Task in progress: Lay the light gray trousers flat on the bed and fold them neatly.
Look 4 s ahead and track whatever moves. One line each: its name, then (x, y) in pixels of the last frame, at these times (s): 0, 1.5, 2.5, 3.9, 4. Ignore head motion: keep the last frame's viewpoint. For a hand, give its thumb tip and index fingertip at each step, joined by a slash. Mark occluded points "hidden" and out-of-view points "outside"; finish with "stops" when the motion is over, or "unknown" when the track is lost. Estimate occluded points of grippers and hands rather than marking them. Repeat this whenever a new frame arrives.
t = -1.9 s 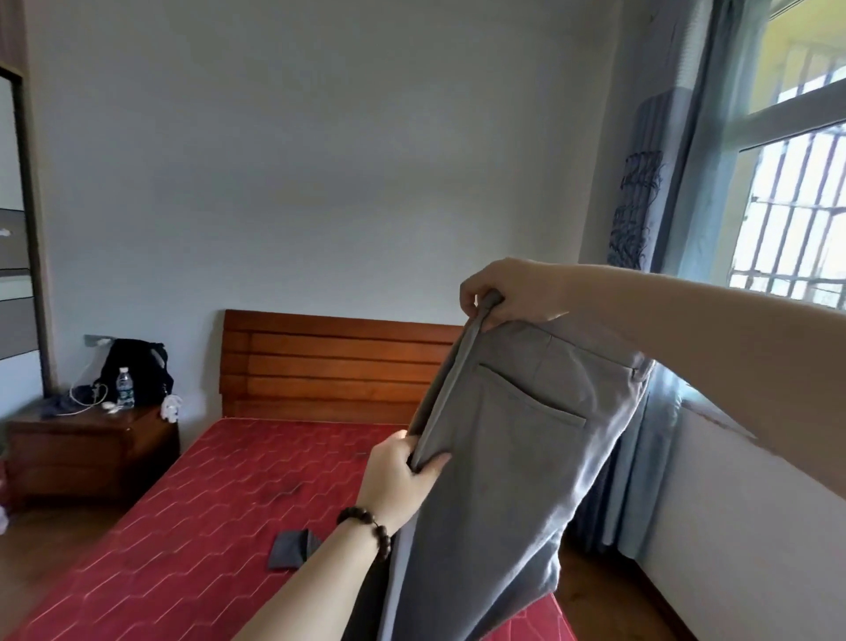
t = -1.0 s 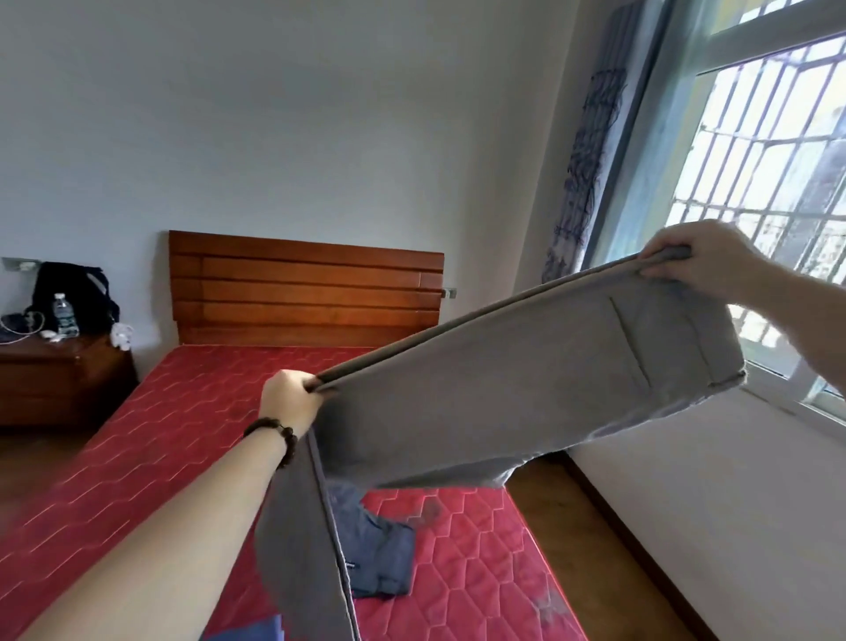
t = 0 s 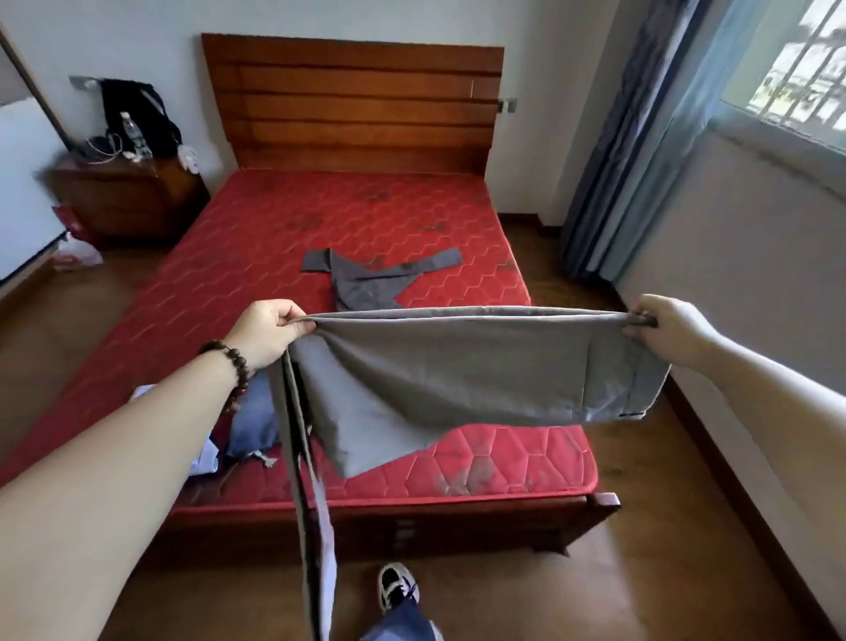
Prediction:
light gray trousers: (430, 377) (446, 393) (432, 391) (427, 372) (424, 367)
left hand: (311, 328)/(307, 332) (418, 362)/(422, 355) (460, 410)/(444, 390) (337, 470)/(336, 473) (309, 464)/(308, 466)
right hand: (624, 334)/(630, 325) (513, 361)/(514, 348) (471, 409)/(471, 393) (373, 408)/(364, 419) (363, 400)/(351, 408)

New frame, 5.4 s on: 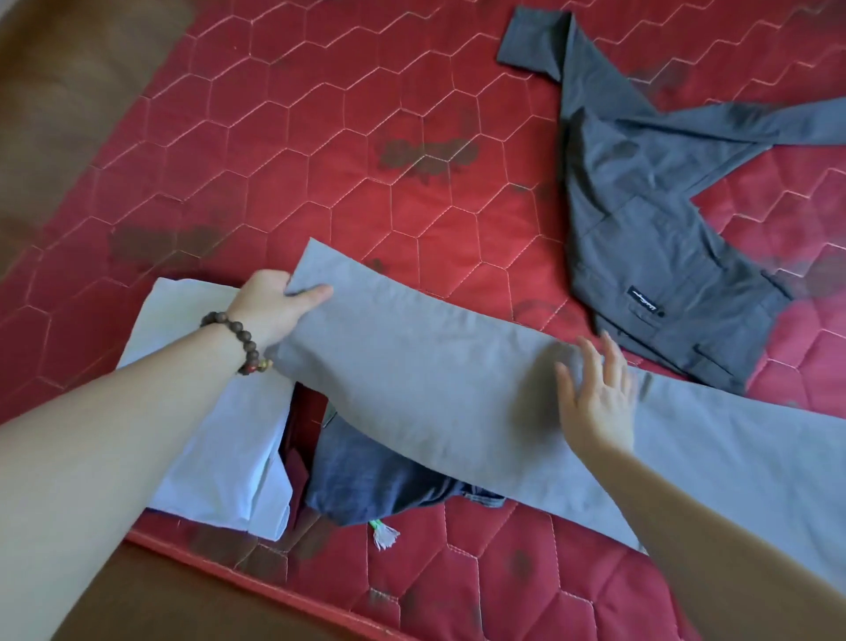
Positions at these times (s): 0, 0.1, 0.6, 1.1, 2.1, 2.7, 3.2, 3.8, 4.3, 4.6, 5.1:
light gray trousers: (621, 443) (639, 443) (593, 438) (577, 436) (710, 515) outside outside outside outside outside outside
left hand: (329, 287)/(321, 302) (326, 273)/(308, 295) (309, 306)/(311, 325) (326, 349)/(329, 337) (401, 333)/(422, 297) (662, 521)/(705, 458) (717, 530)/(723, 492) (692, 525)/(728, 485) (744, 569)/(770, 529) (815, 563)/(778, 506) (732, 419)/(712, 395)
right hand: (561, 369)/(580, 344) (620, 418)/(642, 389) (479, 353)/(508, 325) (500, 403)/(523, 363) (399, 405)/(434, 327) outside outside outside outside outside (737, 508)/(742, 458)

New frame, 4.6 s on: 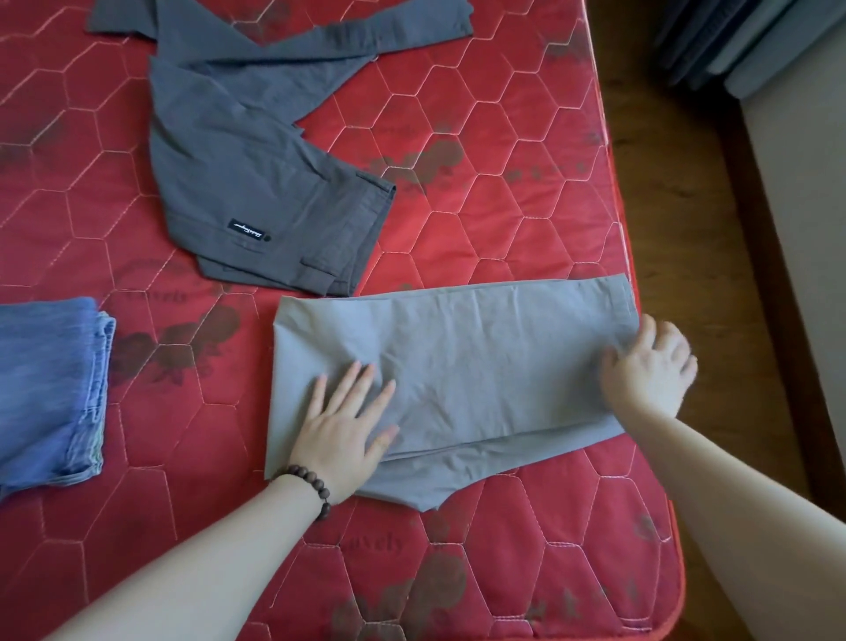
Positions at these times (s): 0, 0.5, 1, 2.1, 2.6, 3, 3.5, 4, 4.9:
light gray trousers: (456, 386) (460, 375) (436, 370) (449, 379) (449, 379) (428, 388) (415, 410) (451, 433) (538, 400)
left hand: (394, 423)/(390, 383) (333, 316)/(321, 300) (307, 322)/(296, 307) (387, 375)/(378, 332) (319, 399)/(304, 361) (288, 427)/(291, 394) (208, 419)/(272, 382) (309, 334)/(320, 325) (487, 302)/(472, 301)
right hand: (610, 348)/(644, 324) (349, 398)/(358, 350) (311, 391)/(330, 346) (514, 339)/(533, 303) (352, 388)/(361, 346) (290, 472)/(319, 398) (303, 506)/(286, 436) (407, 482)/(385, 461) (608, 422)/(615, 419)

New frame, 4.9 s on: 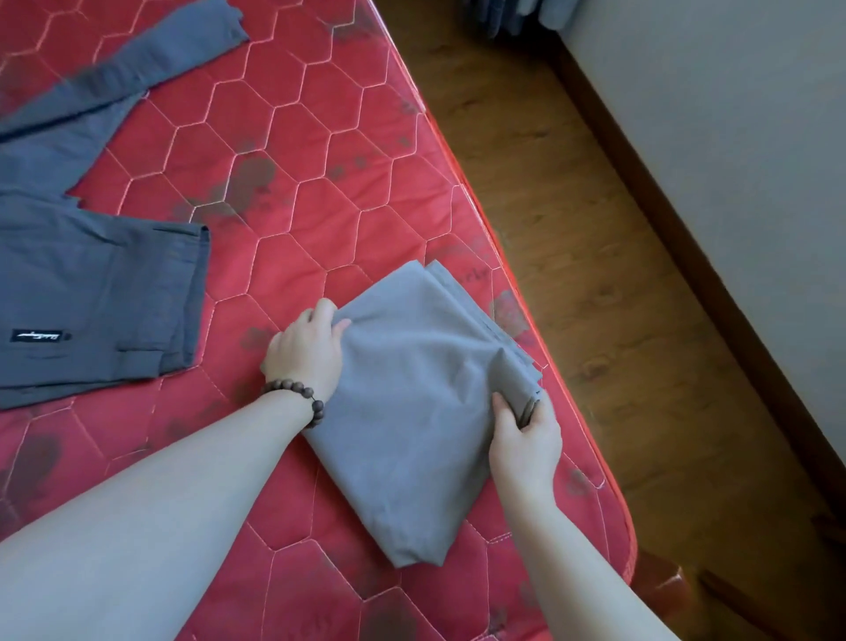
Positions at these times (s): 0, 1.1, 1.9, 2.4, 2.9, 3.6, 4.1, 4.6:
light gray trousers: (416, 403) (329, 437) (336, 439) (344, 437) (359, 433) (352, 442) (318, 455) (41, 566)
left hand: (340, 317)/(326, 321) (283, 433)/(231, 396) (290, 432)/(236, 393) (295, 430)/(250, 392) (321, 421)/(280, 381) (310, 404)/(282, 363) (276, 447)/(244, 409) (2, 562)/outside
right hand: (498, 395)/(500, 391) (398, 367)/(438, 377) (418, 389)/(427, 373) (402, 346)/(427, 364) (414, 341)/(420, 311) (350, 360)/(355, 303) (367, 423)/(363, 370) (114, 526)/(140, 454)

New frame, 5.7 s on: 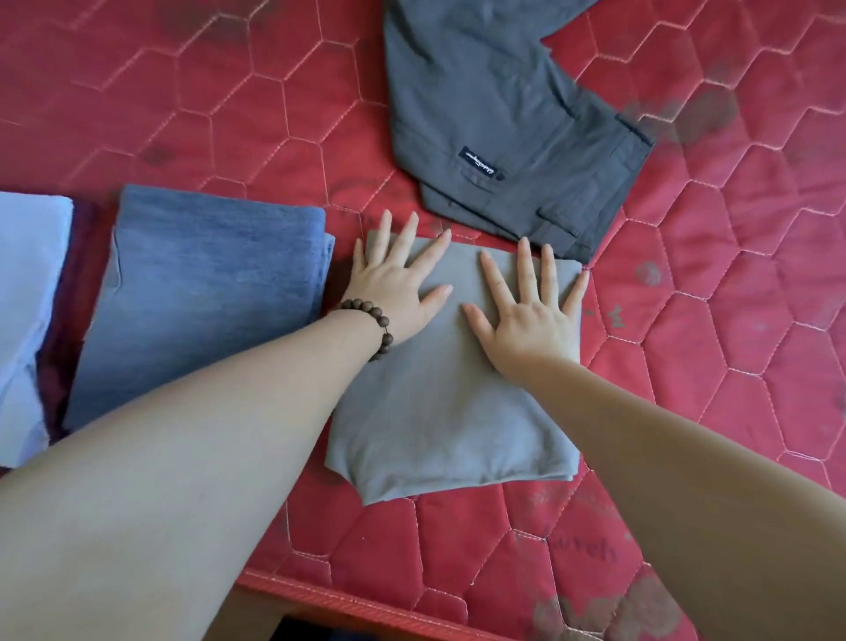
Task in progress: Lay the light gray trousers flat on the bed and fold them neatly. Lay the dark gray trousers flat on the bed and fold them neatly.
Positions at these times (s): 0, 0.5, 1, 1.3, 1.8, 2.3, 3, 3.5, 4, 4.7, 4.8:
light gray trousers: (456, 370) (456, 370) (456, 370) (456, 370) (516, 481) (505, 480) (209, 433) (292, 251) stops
folded blue jeans: (198, 293) (198, 293) (244, 323) (278, 321) (456, 361) (462, 361) (194, 333) (152, 295) stops
dark gray trousers: (496, 92) (496, 92) (496, 92) (496, 92) (496, 92) (496, 92) (496, 92) (496, 92) (496, 92) (487, 75) (486, 71)
left hand: (446, 285)/(446, 229) (186, 269)/(156, 209) (159, 300)/(142, 249) (172, 268)/(171, 229) (410, 349)/(383, 281) (418, 335)/(391, 258) (114, 325)/(57, 263) (207, 271)/(206, 204) (452, 241)/(458, 168) (524, 220)/(518, 192) (516, 225)/(530, 199)
right hand: (470, 300)/(490, 251) (251, 307)/(278, 240) (256, 311)/(286, 248) (314, 298)/(337, 233) (530, 368)/(558, 309) (526, 353)/(562, 297) (224, 299)/(233, 244) (333, 298)/(330, 227) (529, 259)/(550, 197) (554, 225)/(540, 225) (544, 234)/(531, 233)

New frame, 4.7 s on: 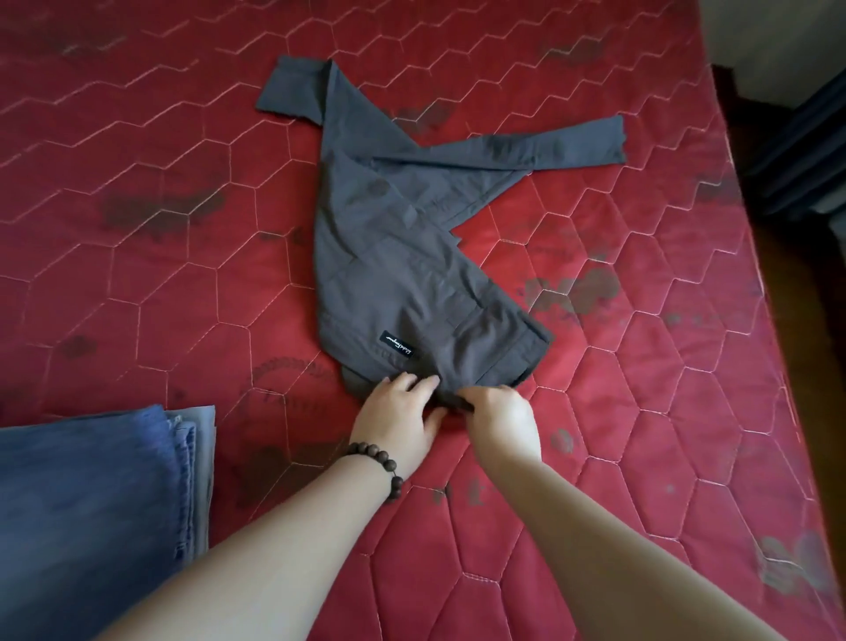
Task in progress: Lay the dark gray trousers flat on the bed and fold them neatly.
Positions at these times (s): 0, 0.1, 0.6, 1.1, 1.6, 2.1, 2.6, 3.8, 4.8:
dark gray trousers: (403, 264) (399, 268) (553, 433) hidden hidden hidden hidden hidden hidden
right hand: (468, 404)/(458, 399) (456, 422)/(446, 417) unknown

